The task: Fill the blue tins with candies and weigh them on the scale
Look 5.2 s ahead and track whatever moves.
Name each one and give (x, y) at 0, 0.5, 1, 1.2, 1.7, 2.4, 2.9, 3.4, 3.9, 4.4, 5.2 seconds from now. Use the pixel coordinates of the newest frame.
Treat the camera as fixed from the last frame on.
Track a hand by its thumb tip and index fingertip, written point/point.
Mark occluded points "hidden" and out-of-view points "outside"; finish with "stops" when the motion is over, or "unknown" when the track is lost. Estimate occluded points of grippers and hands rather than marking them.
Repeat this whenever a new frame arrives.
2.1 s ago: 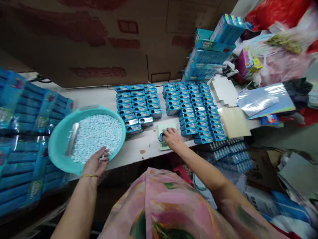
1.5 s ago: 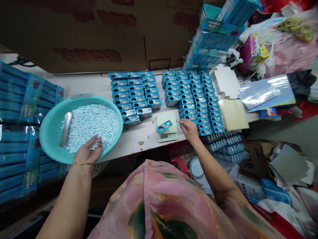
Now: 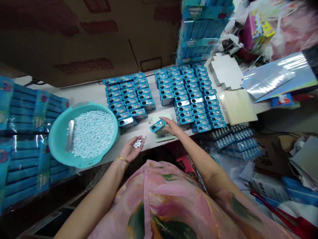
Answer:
blue candy tin: (158, 125) (146, 125) (146, 124) (148, 127) (160, 124) stops
handful of pale blue candies: (138, 143) (141, 138) (143, 134) (145, 132) (136, 139) (137, 158) (145, 147) (143, 145) (144, 146) (141, 155) (146, 151)
right hand: (163, 128)/(160, 119) (141, 139)/(135, 136) (146, 135)/(138, 132) (156, 128)/(150, 122) (164, 127)/(165, 119) (143, 156)/(141, 156) (148, 142)/(144, 140) (160, 124)/(155, 122) (161, 127)/(152, 123) (145, 158)/(142, 152) (149, 148)/(148, 148)

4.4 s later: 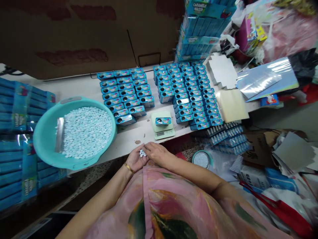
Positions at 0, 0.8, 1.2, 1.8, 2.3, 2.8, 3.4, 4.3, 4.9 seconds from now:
blue candy tin: (163, 121) (163, 121) (163, 121) (163, 121) (163, 121) (137, 118) stops
blue candy tin: hidden hidden hidden hidden hidden hidden (188, 121) (163, 124) (163, 124)
handful of pale blue candies: (143, 153) (147, 150) (147, 142) (139, 145) (120, 147) (118, 152) (124, 149) (122, 149) (128, 147)
left hand: (145, 145)/(147, 145) (150, 143)/(152, 141) (148, 137)/(151, 135) (140, 140)/(142, 137) (120, 143)/(122, 139) (118, 147)/(120, 144) (124, 145)/(126, 141) (122, 145)/(124, 140) (128, 144)/(130, 139)
right hand: (147, 156)/(143, 151) (151, 147)/(149, 146) (162, 122)/(159, 122) (176, 119)/(173, 119) (166, 126)/(164, 115) (143, 120)/(138, 114) (184, 122)/(183, 123) (176, 122)/(175, 119) (170, 126)/(168, 116)

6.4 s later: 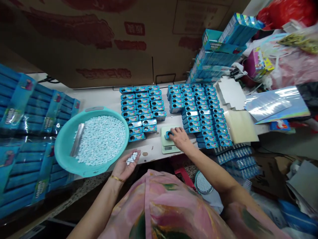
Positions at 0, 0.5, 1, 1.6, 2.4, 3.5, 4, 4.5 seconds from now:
blue candy tin: (170, 135) (173, 136) (173, 136) (173, 136) (173, 136) (170, 137) (147, 136) (150, 135)
handful of pale blue candies: (132, 158) (131, 160) (134, 159) (159, 148) (150, 150) (150, 154) (134, 162) (132, 164)
left hand: (132, 154)/(134, 150) (132, 155)/(134, 151) (135, 155)/(137, 151) (165, 145)/(168, 139) (153, 149)/(155, 143) (149, 148)/(153, 148) (135, 155)/(137, 154) (133, 157)/(135, 156)
right hand: (173, 136)/(170, 136) (186, 136)/(183, 133) (179, 138)/(179, 129) (164, 144)/(160, 142) (175, 135)/(172, 133) (165, 146)/(163, 136) (152, 138)/(148, 134) (174, 118)/(171, 119)

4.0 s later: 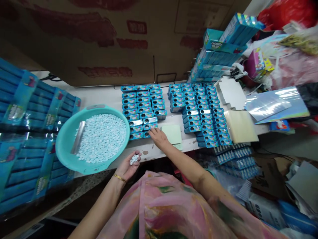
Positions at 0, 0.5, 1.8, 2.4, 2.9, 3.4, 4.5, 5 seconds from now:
blue candy tin: hidden (177, 112) (170, 134) (184, 132) (184, 132) (184, 132) (180, 133) (181, 132)
handful of pale blue candies: (135, 159) (133, 161) (140, 155) (153, 151) (163, 148) (165, 149) (166, 140) (161, 144)
pale green digital scale: (172, 136) (172, 136) (172, 136) (175, 137) (178, 137) stops
left hand: (136, 153)/(138, 152) (134, 155)/(136, 153) (146, 149)/(147, 148) (170, 145)/(170, 143) (164, 143)/(166, 143) (166, 147)/(167, 143) (166, 134)/(168, 133) (161, 140)/(163, 138)
right hand: (153, 136)/(149, 133) (174, 117)/(172, 118) (173, 138)/(171, 135) (186, 146)/(183, 139) (195, 144)/(191, 140) (193, 139)/(190, 133) (180, 139)/(172, 135) (184, 135)/(183, 129)

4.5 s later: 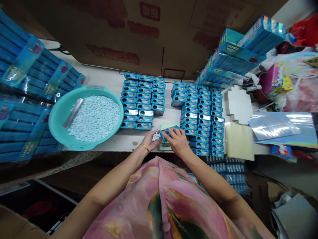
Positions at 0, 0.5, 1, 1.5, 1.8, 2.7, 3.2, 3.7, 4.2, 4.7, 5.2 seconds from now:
blue candy tin: (169, 132) (173, 132) (173, 133) (173, 133) (173, 133) (173, 133) (173, 133) (173, 133) (170, 132) (158, 114) (160, 115)
handful of pale blue candies: (156, 136) (149, 139) (142, 157) (145, 155) (149, 150) (140, 147) (150, 147) (159, 145) (151, 142) (135, 146) (134, 148)
left hand: (158, 130)/(159, 129) (151, 135)/(153, 134) (145, 148)/(149, 148) (148, 149)/(150, 149) (150, 146)/(155, 143) (140, 144)/(144, 141) (150, 144)/(154, 141) (163, 142)/(166, 139) (152, 139)/(156, 135) (137, 143)/(140, 138) (135, 144)/(138, 137)
right hand: (168, 138)/(161, 133) (175, 136)/(176, 129) (145, 156)/(144, 154) (147, 157)/(147, 156) (170, 138)/(166, 136) (184, 133)/(185, 126) (161, 144)/(159, 139) (165, 143)/(163, 143) (172, 136)/(170, 129) (162, 116)/(161, 110) (181, 108)/(177, 108)

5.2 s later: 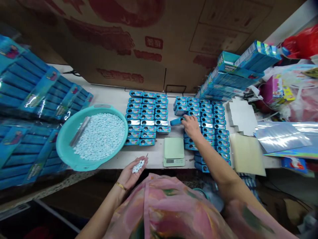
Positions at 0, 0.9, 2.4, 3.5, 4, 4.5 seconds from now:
blue candy tin: (177, 121) (179, 152) (175, 147) (178, 151) stops
handful of pale blue candies: (138, 167) (148, 168) hidden (151, 163) (151, 163) (154, 162)
left hand: (139, 162)/(142, 155) (150, 165)/(154, 159) unknown
right hand: (184, 124)/(180, 124) (193, 153)/(189, 148) (164, 157)/(161, 155) (201, 152)/(198, 149) (188, 157)/(190, 148) (181, 157)/(181, 147)

